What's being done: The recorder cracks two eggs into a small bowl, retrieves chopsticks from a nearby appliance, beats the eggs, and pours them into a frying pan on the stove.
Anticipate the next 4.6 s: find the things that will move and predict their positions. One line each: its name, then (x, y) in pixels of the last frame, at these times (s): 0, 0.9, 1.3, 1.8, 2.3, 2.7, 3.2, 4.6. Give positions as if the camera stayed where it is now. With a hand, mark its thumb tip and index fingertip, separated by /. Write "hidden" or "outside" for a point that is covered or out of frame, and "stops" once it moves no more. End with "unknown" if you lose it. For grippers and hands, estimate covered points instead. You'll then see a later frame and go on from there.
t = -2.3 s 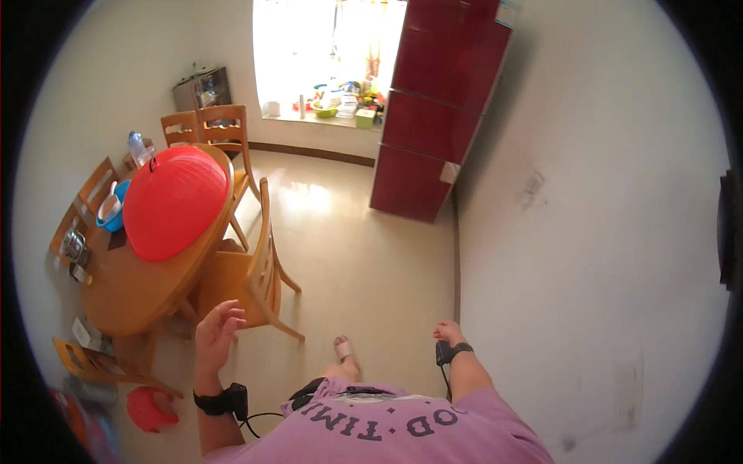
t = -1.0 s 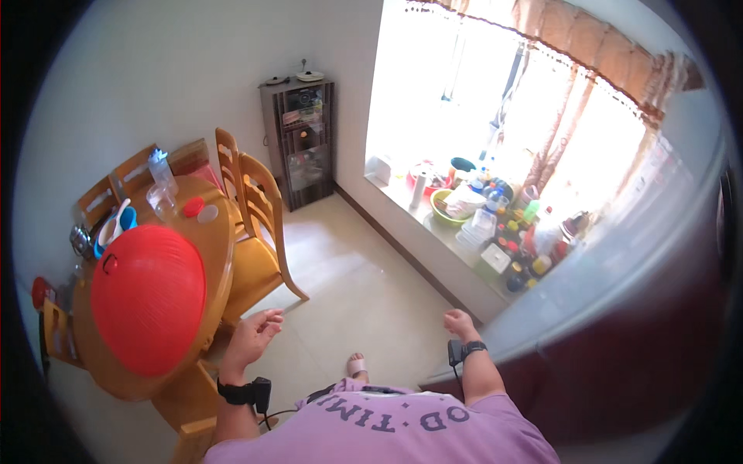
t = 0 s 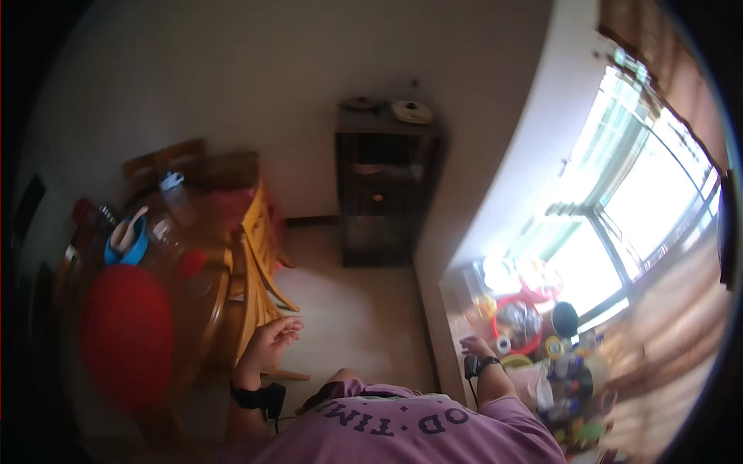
glass-paneled dish sterilizer door: (384, 164) hidden hidden hidden (367, 199) (347, 168) (343, 164) (341, 171)
left hand: (295, 331)/(299, 319) (287, 275)/(276, 268) (305, 274)/(292, 269) (306, 274)/(295, 265) (319, 224)/(308, 212) (330, 240)/(313, 212) (325, 219)/(304, 201) (330, 227)/(308, 202)
right hand: (461, 339)/(461, 340) (420, 191)/(415, 195) (400, 184)/(403, 185) (428, 207)/(436, 202) (431, 264)/(431, 259) (409, 202)/(408, 199) (390, 187)/(389, 186) (408, 183)/(409, 184)

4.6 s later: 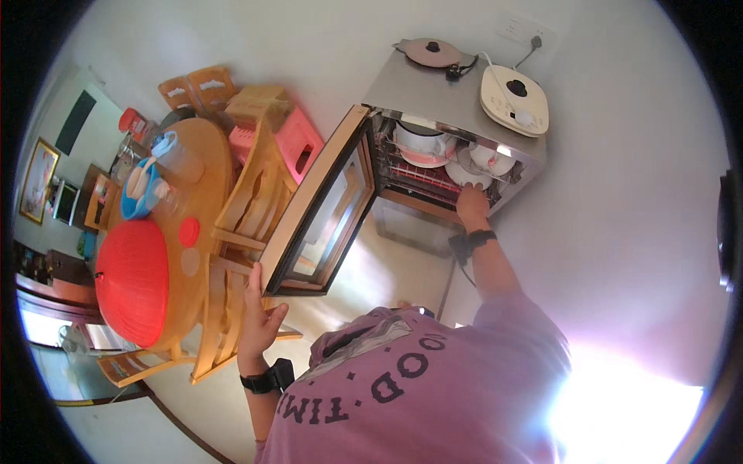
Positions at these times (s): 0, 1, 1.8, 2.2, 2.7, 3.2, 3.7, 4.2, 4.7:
glass-paneled dish sterilizer door: (324, 209) (370, 220) (370, 220) hidden hidden hidden hidden hidden hidden
pair of red chopsticks: hidden (437, 139) (111, 363) (91, 387) (82, 385) (73, 328) (86, 281) (94, 236) (106, 197)
left hand: (283, 305)/(257, 265) (311, 378)/(303, 343) (212, 462)/(205, 453) (173, 460)/(169, 457) (150, 459)/(151, 458) (105, 396)/(105, 392) (93, 360)/(94, 359) (71, 280)/(72, 276) (73, 253)/(75, 252)
right hand: (467, 192)/(470, 191) (452, 241)/(443, 233) (126, 370)/(126, 368) (98, 384)/(98, 383) (87, 384)/(87, 383) (78, 333)/(78, 332) (90, 286)/(92, 284) (125, 295)/(128, 296) (107, 207)/(108, 206)

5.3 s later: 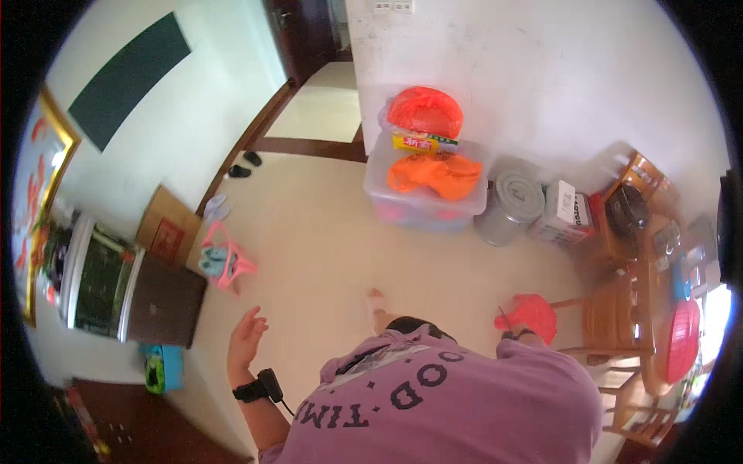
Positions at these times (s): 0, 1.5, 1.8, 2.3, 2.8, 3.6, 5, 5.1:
pair of red chopsticks: hidden (284, 40) (306, 29) (385, 7) (451, 14) (547, 75) (641, 114) (641, 116)
left hand: (261, 326)/(256, 311) (285, 40)/(290, 41) (301, 26)/(305, 29) (379, 4)/(384, 5) (446, 10)/(451, 12) (529, 42)/(531, 46) (616, 90)/(617, 93) (617, 91)/(618, 95)
right hand: (502, 331)/(503, 333) (295, 44)/(294, 47) (318, 32)/(317, 35) (401, 10)/(400, 10) (459, 15)/(456, 16) (549, 73)/(550, 75) (644, 115)/(643, 116) (643, 116)/(643, 118)

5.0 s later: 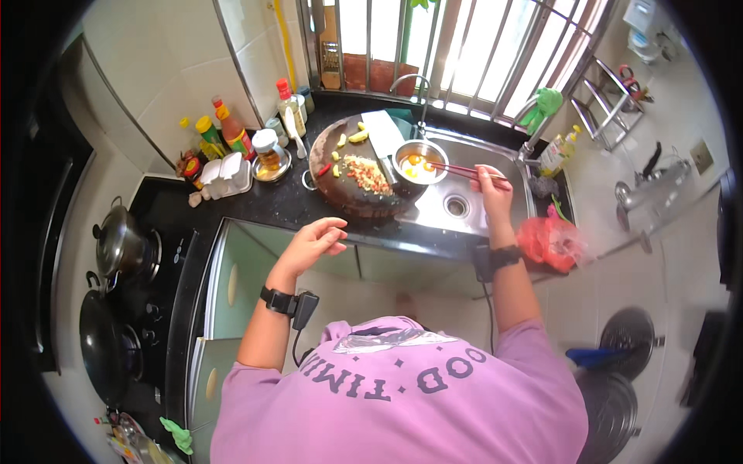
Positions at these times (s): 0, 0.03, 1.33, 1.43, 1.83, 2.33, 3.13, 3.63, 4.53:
pair of red chopsticks: (467, 172) (462, 167) (462, 163) (463, 153) (430, 151) (317, 258) (220, 419) (170, 439) outside
small steel bowl of eggs: (420, 162) (420, 162) (418, 162) (417, 159) (383, 167) (278, 302) (223, 453) outside outside
left hand: (338, 231)/(344, 224) (342, 225)/(347, 219) (392, 174)/(390, 176) (389, 172)/(388, 175) (355, 187)/(356, 191) (269, 320)/(271, 327) (237, 459)/(241, 459) outside outside
right hand: (484, 172)/(479, 170) (478, 169)/(474, 168) (472, 153)/(466, 154) (473, 148)/(467, 149) (442, 142)/(435, 145) (320, 229)/(316, 235) (202, 406)/(206, 407) (164, 435)/(168, 437) outside

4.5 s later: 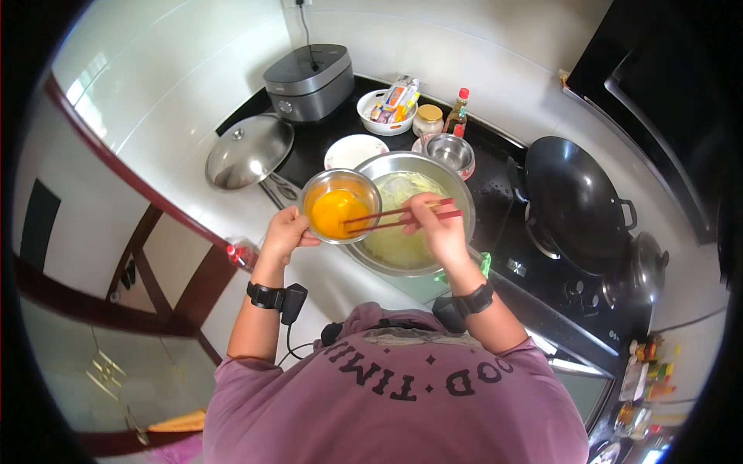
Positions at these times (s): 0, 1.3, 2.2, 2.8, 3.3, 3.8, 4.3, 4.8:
pair of red chopsticks: (403, 216) (586, 388) (583, 340) (563, 298) (556, 316) (479, 308) (505, 267) (560, 299)
small steel bowl of eggs: (339, 206) (543, 326) (524, 265) stops
left hand: (310, 216)/(310, 222) (516, 306)/(514, 309) (498, 266)/(496, 267) (534, 307)/(532, 311) (549, 305)/(555, 315) (476, 303)/(486, 299) (504, 262)/(513, 258) (559, 295)/(564, 296)
right hand: (416, 202)/(408, 203) (599, 394)/(594, 387) (598, 366)/(594, 357) (577, 307)/(571, 299) (563, 335)/(569, 310) (586, 310)/(585, 308) (629, 372)/(631, 371) (624, 426)/(620, 428)

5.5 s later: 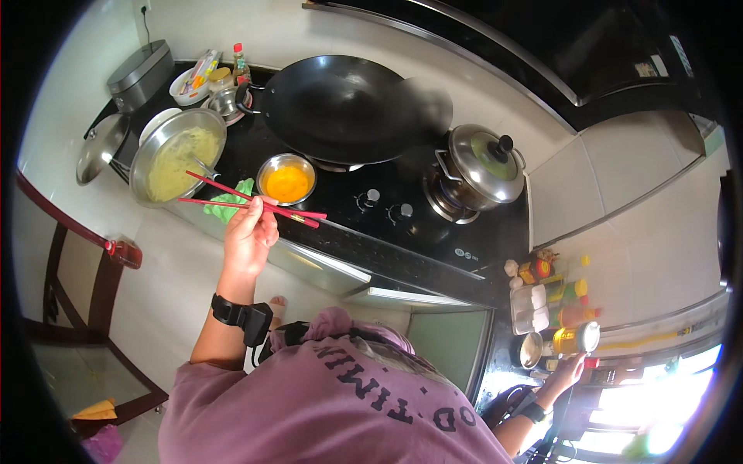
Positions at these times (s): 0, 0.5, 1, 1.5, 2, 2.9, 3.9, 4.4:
pair of red chopsticks: (255, 203) (188, 208) (139, 212) (122, 232) (124, 216) (119, 211) (258, 291) (291, 328)
glass oil dispenser with white lid: (576, 339) (551, 221) (410, 128) (339, 91) (405, 120) (403, 111) (539, 361) (538, 350)
left hand: (253, 198)/(270, 202) (182, 203)/(195, 200) (136, 209)/(147, 204) (118, 229)/(127, 225) (120, 213)/(128, 210) (119, 205)/(128, 202) (252, 282)/(268, 289) (295, 325)/(308, 330)
right hand: (584, 352)/(578, 352) (589, 248)/(581, 255) (467, 116)/(469, 136) (360, 76)/(376, 88) (414, 105)/(435, 114) (432, 84)/(442, 101) (544, 359)/(537, 360) (540, 349)/(536, 348)

